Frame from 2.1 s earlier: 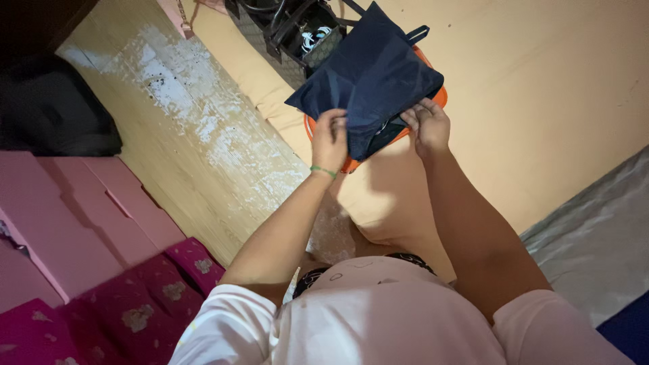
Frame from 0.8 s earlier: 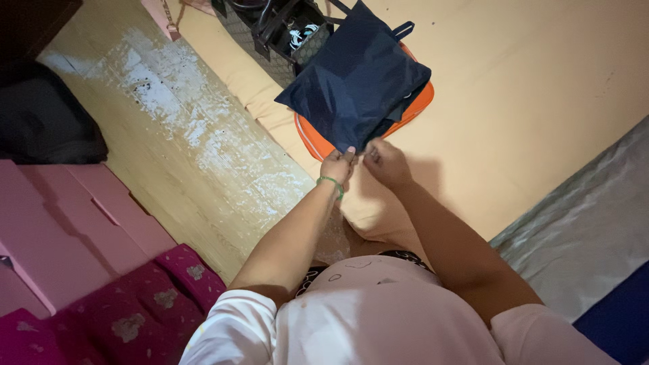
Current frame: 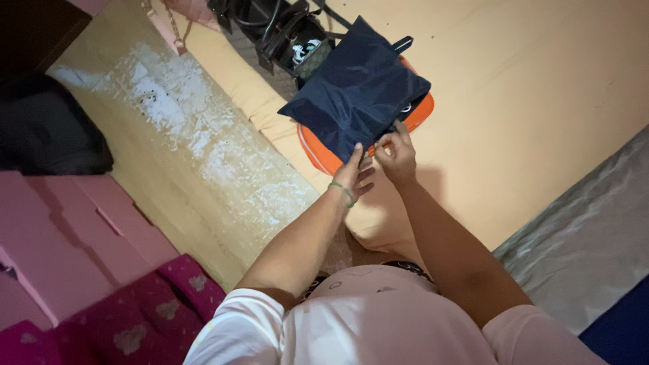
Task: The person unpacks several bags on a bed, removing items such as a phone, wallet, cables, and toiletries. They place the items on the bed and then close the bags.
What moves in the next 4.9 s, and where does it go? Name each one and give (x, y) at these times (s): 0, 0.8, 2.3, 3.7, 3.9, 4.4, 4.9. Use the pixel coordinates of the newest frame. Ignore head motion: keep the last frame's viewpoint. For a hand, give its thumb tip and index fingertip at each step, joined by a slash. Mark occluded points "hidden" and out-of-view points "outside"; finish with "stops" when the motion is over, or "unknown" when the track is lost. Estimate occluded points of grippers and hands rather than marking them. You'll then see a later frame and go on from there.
navy blue zip pouch: (356, 89) (352, 107) (355, 112) (397, 148) (412, 168) (427, 180) (408, 159)
orange toiletry case: (320, 152) (320, 152) (320, 152) (320, 152) (320, 152) (320, 152) (367, 100)
left hand: (357, 150)/(365, 159) (328, 138)/(328, 152) (348, 110)/(344, 94) (378, 151)/(377, 141) (397, 157)/(394, 150) (347, 165)/(348, 138) (326, 145)/(300, 152)
right hand: (378, 147)/(381, 144) (393, 101)/(398, 98) (362, 96)/(362, 93) (417, 127)/(413, 121) (426, 142)/(423, 137) (437, 199)/(470, 197) (405, 175)/(448, 163)

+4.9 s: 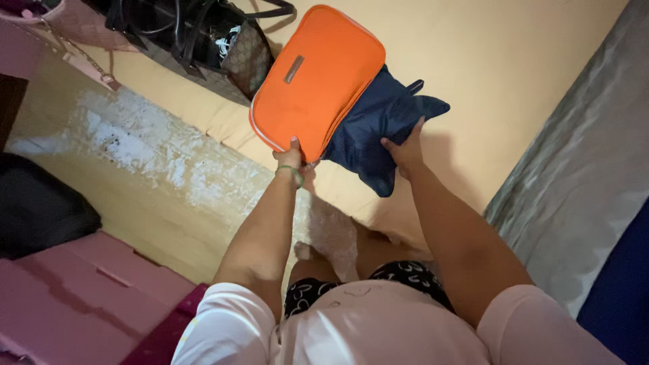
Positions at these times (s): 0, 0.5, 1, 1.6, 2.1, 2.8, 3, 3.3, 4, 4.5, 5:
navy blue zip pouch: (379, 128) (376, 134) (411, 123) stops
orange toiletry case: (317, 81) (311, 93) (347, 110) stops
pink chain-strap handbag: (66, 18) (66, 18) (66, 18) (66, 18) (66, 18) (66, 18) (66, 18) (66, 18) (66, 18) (66, 18) (92, 73)
left hand: (296, 138)/(274, 152) (289, 155)/(269, 157) (140, 234)/(124, 226) outside outside outside outside outside outside (105, 240)/(87, 232) (93, 159)/(81, 147)
right hand: (383, 143)/(423, 118) (358, 137)/(385, 104) (183, 249)/(155, 222) outside outside outside outside outside (82, 339)/(33, 346) (154, 187)/(122, 173) (182, 93)/(175, 85)

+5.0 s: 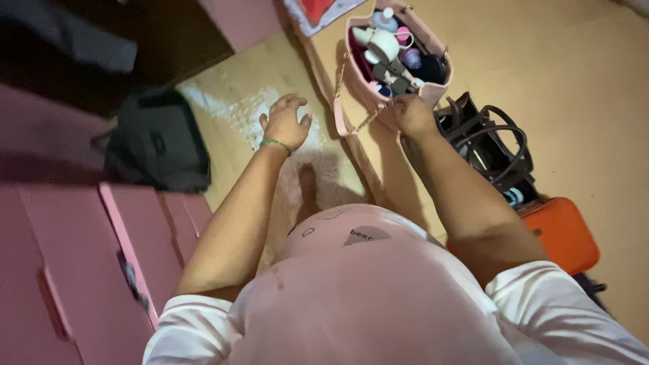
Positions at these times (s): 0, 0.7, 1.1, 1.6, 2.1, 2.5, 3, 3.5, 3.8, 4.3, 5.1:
pink chain-strap handbag: (396, 63) (376, 62) (371, 68) (369, 70) (366, 56) (365, 56) (359, 61) (356, 59) (354, 54) (357, 61) (356, 63)
pale green handheld fan: (379, 44) (379, 44) (358, 54) (353, 62) (344, 58) (348, 46) (364, 16) outside outside (397, 37) (391, 0)
left hand: (309, 119)/(304, 103) (350, 66)/(369, 58) (352, 61)/(369, 58) (340, 67)/(364, 71) (335, 74)/(357, 64) (342, 63)/(354, 49) (360, 40)/(377, 15) (365, 14)/outside outside (340, 78)/(356, 76) (337, 78)/(349, 72)
right hand: (399, 110)/(397, 100) (378, 105)/(377, 87) (364, 94)/(370, 83) (369, 92)/(376, 68) (366, 83)/(377, 67) (364, 87)/(378, 67) (359, 92)/(374, 75) (355, 89)/(370, 73) (350, 58)/(381, 43) (383, 55)/(395, 57) (387, 31)/(404, 37)

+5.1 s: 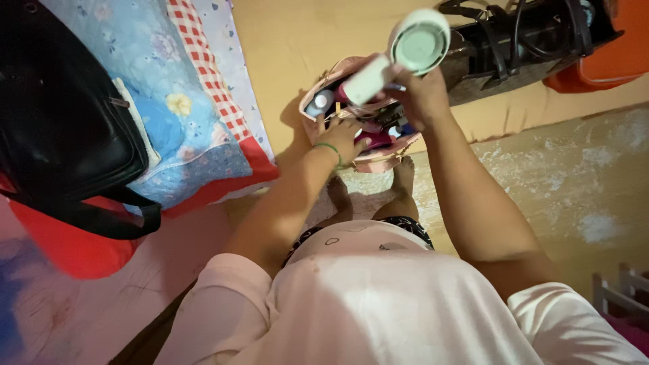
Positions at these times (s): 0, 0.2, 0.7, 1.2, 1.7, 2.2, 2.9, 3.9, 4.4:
pink chain-strap handbag: (363, 114) (366, 116) (369, 113) (375, 116) (365, 111) (370, 107) (371, 98) (373, 91) (369, 50)
pale green handheld fan: (408, 51) (401, 46) (394, 70) (366, 114) (345, 115) (371, 33) stops
left hand: (366, 142)/(360, 124) (353, 127)/(345, 104) (350, 147)/(350, 124) (340, 138)/(339, 124) (330, 135)/(331, 130) (321, 82)/(309, 71) (367, 39)/(352, 8) (386, 57)/(391, 42) (313, 98)/(302, 77)
right hand: (396, 70)/(402, 53) (400, 52)/(413, 30) (397, 78)/(411, 50) (374, 120)/(371, 99) (355, 122)/(347, 107) (406, 91)/(414, 62) (404, 128)/(405, 139) outside outside

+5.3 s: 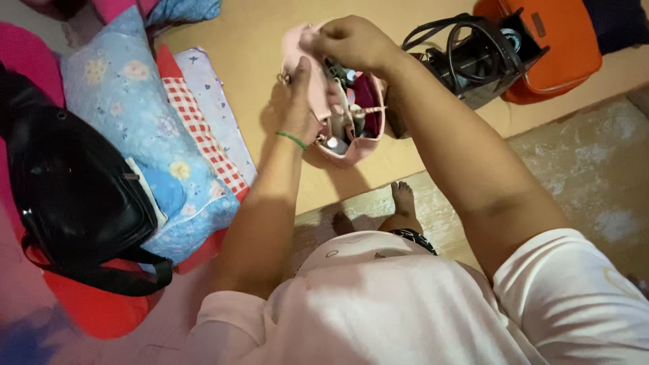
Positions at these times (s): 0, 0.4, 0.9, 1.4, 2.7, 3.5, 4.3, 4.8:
orange toiletry case: (553, 46) (553, 46) (553, 46) (553, 46) (553, 46) (553, 46) (612, 64) (556, 61)
brown patterned handbag: (469, 69) (469, 69) (469, 69) (466, 68) (393, 82) (394, 98) stops
pink chain-strap handbag: (345, 109) (346, 107) (335, 104) (328, 122) stops
left hand: (300, 60)/(319, 60) (306, 52)/(302, 49) (304, 88)/(280, 78) (400, 93)/(396, 93) (377, 141)/(371, 141) (413, 153)/(386, 141) (510, 116)/(491, 124) (500, 110)/(493, 112)
right hand: (316, 46)/(335, 59) (383, 114)/(388, 105) (473, 94)/(465, 100) (480, 92)/(461, 114) (413, 78)/(404, 63) (484, 119)/(480, 104) (561, 93)/(557, 92) (539, 69)/(529, 77)

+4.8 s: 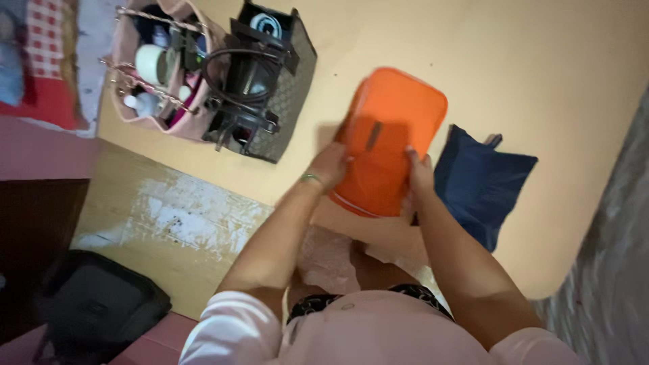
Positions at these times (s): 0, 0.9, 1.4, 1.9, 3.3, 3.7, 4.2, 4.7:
navy blue zip pouch: (481, 187) (472, 191) (453, 171) (351, 79) (338, 108) stops
orange toiletry case: (388, 141) (334, 159) stops
left hand: (347, 160)/(346, 158) (408, 188)/(400, 168) (386, 180)/(379, 174) (322, 124)/(291, 123) (255, 170)/(253, 155) (206, 216)/(172, 190) (188, 273)/(161, 243) (139, 237)/(86, 206)
right hand: (410, 146)/(410, 150) (502, 195)/(517, 204) (473, 181)/(468, 182) (387, 92)/(386, 85) (338, 205)/(363, 171) (303, 262)/(329, 234) (277, 310)/(290, 288) (226, 271)/(233, 251)

